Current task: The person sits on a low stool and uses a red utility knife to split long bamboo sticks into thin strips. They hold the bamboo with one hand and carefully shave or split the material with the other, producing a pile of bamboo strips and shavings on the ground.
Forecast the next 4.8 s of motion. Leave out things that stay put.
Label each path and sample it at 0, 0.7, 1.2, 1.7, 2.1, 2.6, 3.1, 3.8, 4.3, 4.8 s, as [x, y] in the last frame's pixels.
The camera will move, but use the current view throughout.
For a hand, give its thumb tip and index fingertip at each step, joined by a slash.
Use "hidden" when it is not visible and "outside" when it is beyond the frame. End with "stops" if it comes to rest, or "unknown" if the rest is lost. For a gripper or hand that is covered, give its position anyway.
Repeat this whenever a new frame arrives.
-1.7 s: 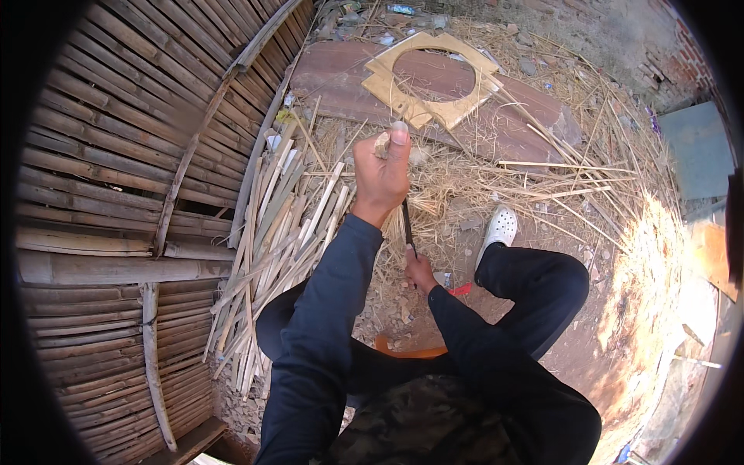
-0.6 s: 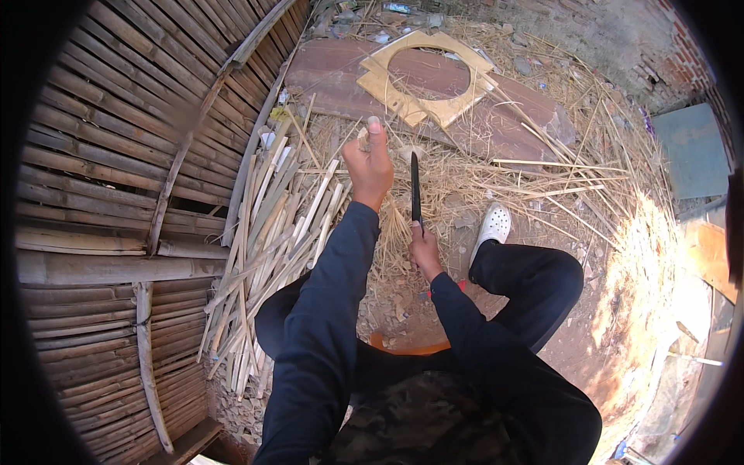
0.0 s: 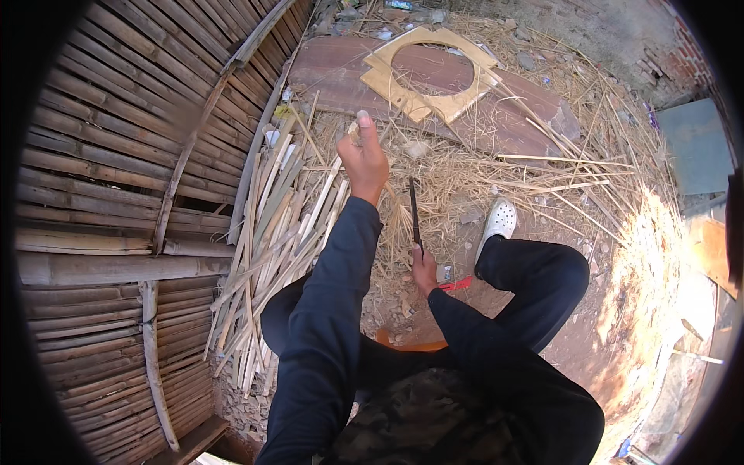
black-bladed knife: [415, 221] [413, 236] [416, 234] [426, 207] [424, 206] [400, 193] [410, 220] [408, 214] [414, 193] [416, 217]
bamboo strip: [353, 131] [355, 164] [382, 163] [367, 129] [376, 123] [372, 153] [361, 148] [342, 157] [359, 146] [359, 150]
left hand: [363, 115]/[369, 145] [325, 109]/[327, 138] [369, 111]/[363, 139] [390, 112]/[386, 140] [393, 111]/[392, 135] [359, 105]/[360, 128] [342, 108]/[337, 127] [303, 115]/[303, 135] [336, 105]/[335, 115] [341, 111]/[339, 124]
right hand: [415, 245]/[414, 254] [416, 264]/[411, 275] [424, 257]/[414, 274] [419, 245]/[418, 248] [418, 241]/[415, 246] [399, 226]/[397, 233] [406, 232]/[407, 239] [406, 227]/[406, 231] [410, 226]/[411, 231] [417, 233]/[415, 250]

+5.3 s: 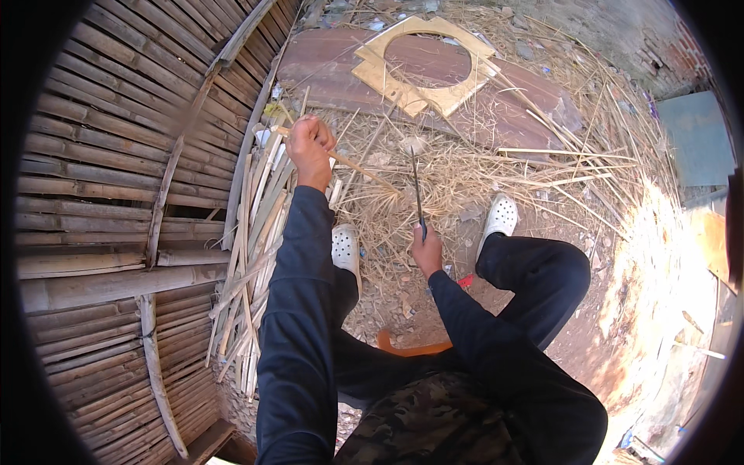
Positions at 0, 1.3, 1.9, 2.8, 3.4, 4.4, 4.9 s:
black-bladed knife: [418, 198] [412, 219] [421, 226] [416, 215] [437, 191] [408, 217] [411, 222]
bamboo strip: [338, 158] [339, 158] [353, 155] [344, 158] [358, 166] [336, 106] [353, 111]
left hand: [309, 117]/[308, 136] [297, 115]/[303, 126] [320, 119]/[315, 116] [315, 123]/[309, 121] [293, 111]/[328, 118] [343, 92]/[356, 118] [363, 97]/[379, 121]
right hand: [417, 227]/[419, 232] [413, 235]/[418, 239] [422, 248]/[428, 252] [420, 243]/[423, 252] [431, 225]/[429, 236] [407, 234]/[415, 239] [414, 244]/[416, 255]

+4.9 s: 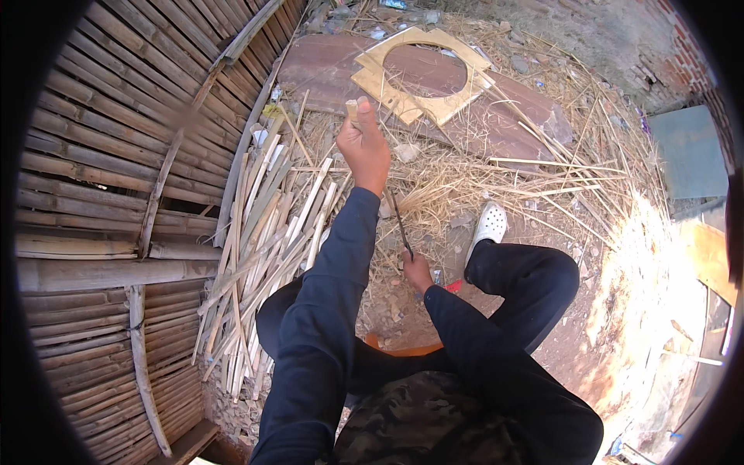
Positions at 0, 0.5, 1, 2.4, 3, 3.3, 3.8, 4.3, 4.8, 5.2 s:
black-bladed knife: [401, 227] [417, 158] [421, 165] [403, 222] [402, 228] [395, 194] [401, 220] [406, 230] [390, 198] [402, 233]
bamboo strip: [353, 114] [345, 124] [356, 118] [326, 118] [358, 173] [355, 169] [339, 108] [376, 180] [362, 177] [326, 114]
left hand: [364, 101]/[377, 124] [354, 112]/[367, 132] [367, 108]/[376, 131] [335, 105]/[351, 122] [313, 112]/[333, 133] [309, 113]/[334, 139] [339, 104]/[356, 134] [325, 113]/[345, 140] [304, 119]/[327, 145] [323, 113]/[345, 140]
right hand: [404, 249]/[405, 259] [418, 203]/[414, 219] [420, 215]/[417, 225] [406, 234]/[401, 248] [407, 245]/[402, 263] [399, 232]/[397, 239] [404, 239]/[400, 254] [407, 251]/[412, 261] [391, 238]/[394, 242] [405, 250]/[404, 259]

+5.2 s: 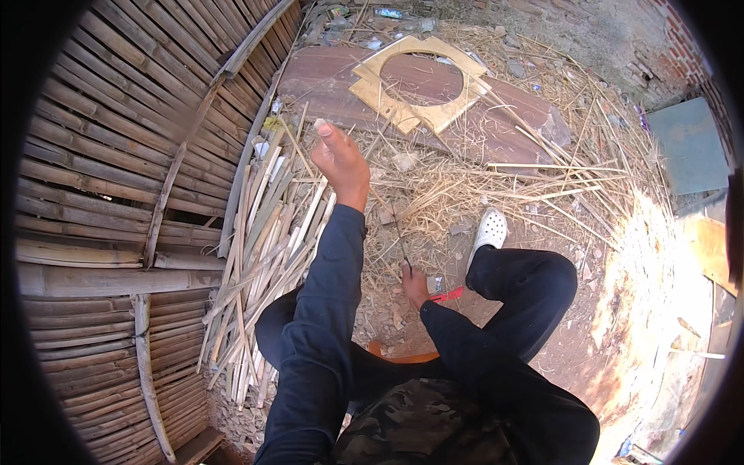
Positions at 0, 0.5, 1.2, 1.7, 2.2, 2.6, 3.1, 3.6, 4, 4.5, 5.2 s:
black-bladed knife: [402, 242] [407, 205] [406, 245] [420, 196] [404, 203] [408, 236] [403, 234] [408, 188] [403, 234] [412, 191] [401, 239]
bamboo strip: [320, 126] [328, 152] [335, 150] [324, 149] [332, 138] [328, 133] [318, 135] [325, 131] [331, 132] [345, 148] [338, 149]
left hand: [316, 125]/[339, 151] [324, 151]/[350, 172] [334, 148]/[356, 169] [322, 149]/[346, 170] [330, 136]/[348, 160] [328, 131]/[347, 155] [318, 132]/[339, 156] [326, 128]/[344, 153] [331, 142]/[350, 168] [348, 146]/[357, 170] [339, 144]/[353, 171]
right hand: [405, 258]/[405, 267] [411, 236]/[406, 250] [401, 258]/[408, 265] [408, 237]/[407, 239] [410, 231]/[409, 250] [409, 252]/[412, 265] [399, 250]/[400, 256] [411, 228]/[409, 241] [403, 256]/[400, 276] [410, 224]/[413, 230] [404, 268]/[412, 270]

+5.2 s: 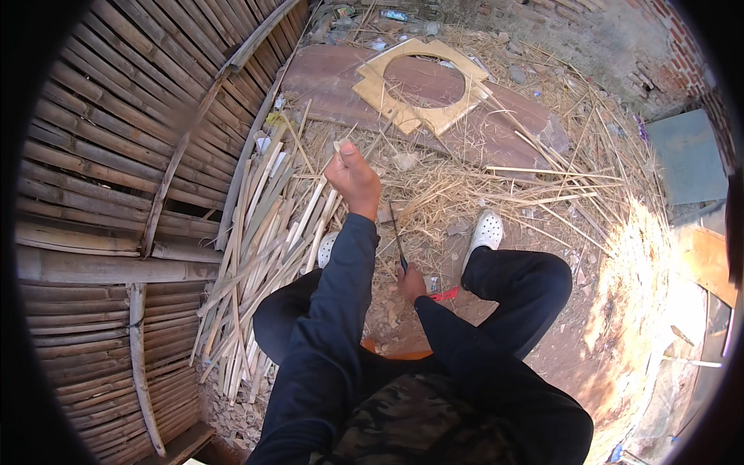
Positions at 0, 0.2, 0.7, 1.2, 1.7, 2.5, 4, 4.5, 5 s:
black-bladed knife: [398, 238] [400, 240] [408, 211] [400, 217] [392, 227] [390, 229] [387, 235] [392, 237] [366, 224]
bamboo strip: [341, 146] [334, 144] [343, 183] [348, 178] [342, 178] [305, 135] [324, 172] [327, 161] [327, 172]
left hand: [341, 142]/[354, 169] [334, 140]/[349, 168] [296, 145]/[319, 169] [308, 136]/[325, 162] [285, 135]/[311, 160] [297, 113]/[321, 138] [257, 123]/[285, 135] [264, 122]/[293, 144] [258, 134]/[289, 155]
right hand: [400, 268]/[407, 270] [402, 267]/[401, 280] [391, 248]/[393, 252] [394, 255]/[393, 256] [391, 250]/[390, 256] [383, 252]/[383, 259] [386, 248]/[386, 255] [389, 254]/[389, 262] [369, 244]/[371, 249]

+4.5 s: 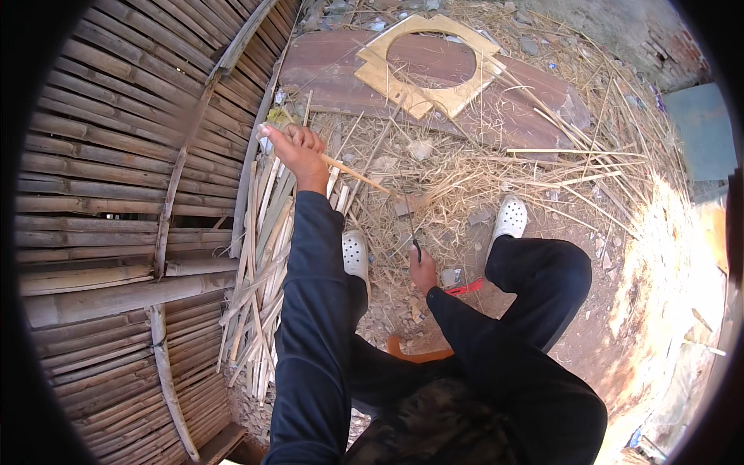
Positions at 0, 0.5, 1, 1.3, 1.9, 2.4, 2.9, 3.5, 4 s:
black-bladed knife: [413, 230] [384, 218] [421, 230] [405, 214] [410, 232] [398, 207] [416, 227] [417, 236] [417, 222]
bamboo strip: [332, 163] [335, 175] [339, 171] [347, 163] [345, 169] [342, 158] [352, 159] [341, 177] [343, 176]
left hand: [256, 129]/[293, 148] [251, 143]/[290, 160] [258, 138]/[296, 156] [275, 128]/[317, 151] [259, 135]/[307, 154] [258, 123]/[305, 145] [269, 119]/[315, 143] [252, 149]/[300, 166] [252, 151]/[302, 165]
right hand: [410, 249]/[411, 256] [389, 240]/[391, 244] [415, 241]/[415, 250] [410, 242]/[410, 250] [412, 247]/[411, 256] [404, 233]/[404, 243] [414, 239]/[413, 249] [414, 255]/[414, 264] [417, 240]/[416, 252]

